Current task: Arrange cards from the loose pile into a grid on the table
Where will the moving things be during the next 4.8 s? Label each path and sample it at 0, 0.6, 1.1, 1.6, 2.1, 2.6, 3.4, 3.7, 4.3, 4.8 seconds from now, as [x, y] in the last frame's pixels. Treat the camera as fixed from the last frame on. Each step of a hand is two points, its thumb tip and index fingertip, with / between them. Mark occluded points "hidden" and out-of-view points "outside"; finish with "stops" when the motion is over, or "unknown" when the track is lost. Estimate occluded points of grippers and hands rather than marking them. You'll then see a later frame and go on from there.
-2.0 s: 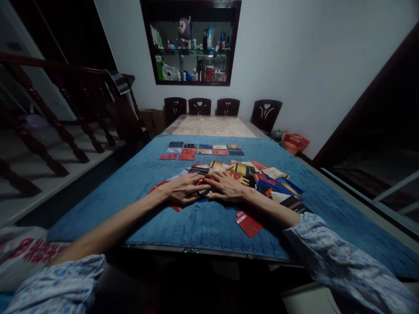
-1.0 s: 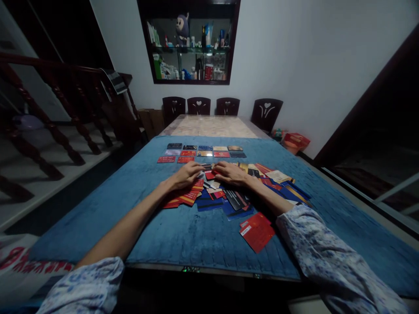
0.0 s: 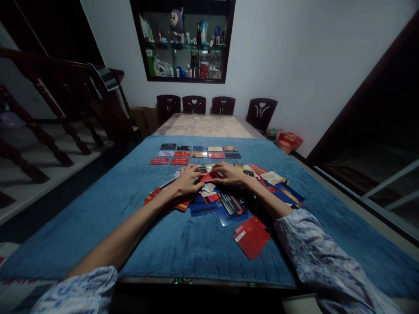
red card: [207, 178] [206, 178] [207, 172] [207, 166] [209, 164] [208, 170] [209, 164] [211, 163] [217, 161] [216, 157]
left hand: [204, 183]/[205, 180] [199, 177]/[202, 178] [196, 172]/[199, 174] [196, 174]/[201, 173] [195, 173]/[200, 170] [200, 173]/[205, 167] [199, 167]/[203, 163] [201, 165]/[205, 161] [206, 169]/[212, 157] [205, 166]/[211, 158]
right hand: [211, 181]/[209, 177] [212, 179]/[208, 176] [213, 176]/[208, 176] [213, 168]/[208, 167] [214, 162]/[209, 161] [209, 171]/[207, 168] [216, 171]/[211, 161] [216, 171]/[213, 159] [222, 171]/[218, 158] [223, 168]/[218, 156]

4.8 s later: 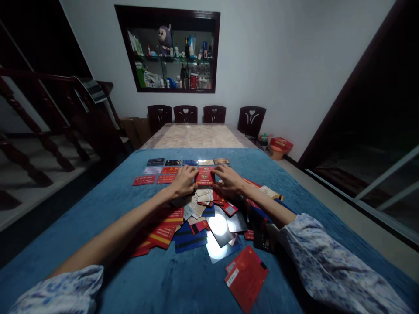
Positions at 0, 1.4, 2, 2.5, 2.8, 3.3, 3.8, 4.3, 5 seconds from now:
red card: [205, 177] [207, 167] stops
black card: hidden [186, 191] [186, 191] [186, 191] [186, 191] [185, 191] [186, 191] [188, 190] [188, 183]
left hand: [195, 184]/[201, 176] [199, 174]/[201, 171] [199, 174]/[201, 172] [185, 177]/[191, 176] [179, 182]/[184, 182] [177, 191]/[182, 193] [179, 192]/[184, 193] [180, 189]/[185, 190] [179, 186]/[183, 183]
right hand: [214, 185]/[209, 172] [216, 172]/[214, 170] [215, 172]/[214, 170] [211, 172]/[206, 170] [204, 175]/[200, 174] [193, 195]/[189, 190] [191, 198]/[189, 192] [194, 186]/[193, 189] [197, 185]/[196, 187]

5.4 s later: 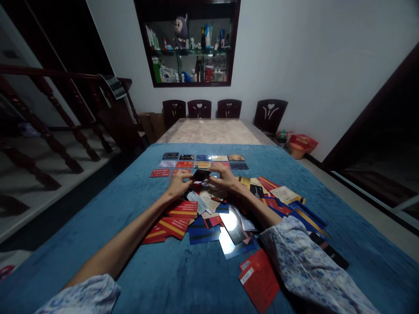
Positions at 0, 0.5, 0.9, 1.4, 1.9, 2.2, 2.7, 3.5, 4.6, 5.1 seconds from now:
black card: [201, 175] [202, 175] [203, 178] [203, 180] [204, 178] [205, 179] [204, 179] [188, 174] [170, 156] [170, 156]
left hand: [193, 180]/[197, 178] [183, 179]/[192, 175] [191, 179]/[196, 170] [193, 183]/[199, 175] [194, 185]/[199, 173] [195, 186]/[199, 172] [194, 186]/[198, 176] [178, 179]/[184, 172] [163, 160]/[167, 157] [163, 160]/[167, 159]
right hand: [207, 177]/[206, 177] [207, 171]/[204, 170] [205, 173]/[204, 174] [208, 176]/[205, 174] [214, 184]/[208, 172] [213, 185]/[208, 172] [211, 188]/[209, 175] [195, 180]/[195, 172] [177, 161]/[178, 157] [177, 160]/[177, 156]

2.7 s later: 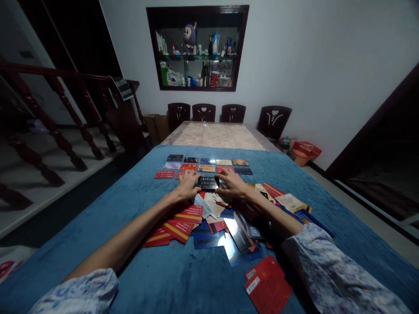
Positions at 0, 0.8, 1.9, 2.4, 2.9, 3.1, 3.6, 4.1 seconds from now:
black card: [208, 182] [192, 176] [175, 158] stops
left hand: [198, 189]/[203, 179] [182, 181]/[188, 174] [167, 161]/[171, 158] [168, 161]/[172, 160] [168, 162]/[172, 162] [169, 162]/[173, 161] [169, 162]/[174, 161] [166, 161]/[172, 154]
right hand: [216, 191]/[213, 178] [199, 183]/[199, 175] [181, 163]/[182, 159] stops

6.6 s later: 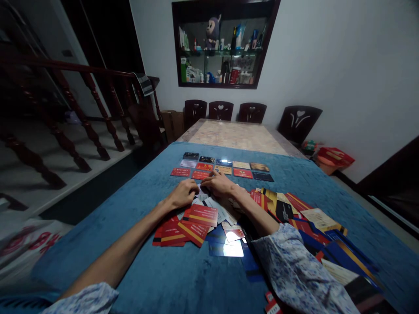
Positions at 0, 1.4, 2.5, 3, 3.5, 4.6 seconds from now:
pale lavender card: [200, 188] [195, 187] [194, 188] [193, 190] [190, 187] [187, 187]
left hand: [193, 191]/[199, 195] [196, 193]/[191, 194] [196, 197]/[190, 194] [190, 197]/[189, 194] [181, 186]/[186, 190] [180, 196]/[185, 184]
right hand: [211, 189]/[201, 190] [203, 190]/[199, 188] [203, 191]/[198, 188] [200, 191]/[196, 189] [198, 184]/[194, 184] [195, 194]/[192, 181]

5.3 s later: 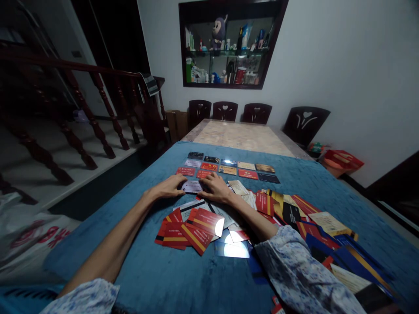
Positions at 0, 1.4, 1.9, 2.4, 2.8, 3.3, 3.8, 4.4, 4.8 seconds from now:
pale lavender card: [192, 186] [190, 162] stops
left hand: [185, 192]/[188, 185] [182, 167]/[187, 162] [184, 165]/[189, 162] [184, 167]/[188, 164] [183, 167]/[186, 165] [182, 166]/[186, 166] [181, 166]/[186, 165] [194, 181]/[198, 180] [201, 191]/[205, 188]
right hand: [197, 194]/[199, 184] [195, 169]/[198, 166] [198, 168]/[199, 164] [199, 168]/[199, 166] [197, 168]/[199, 165] [198, 167]/[199, 164] [205, 166]/[202, 165] [215, 178]/[211, 179] [214, 186]/[211, 186]

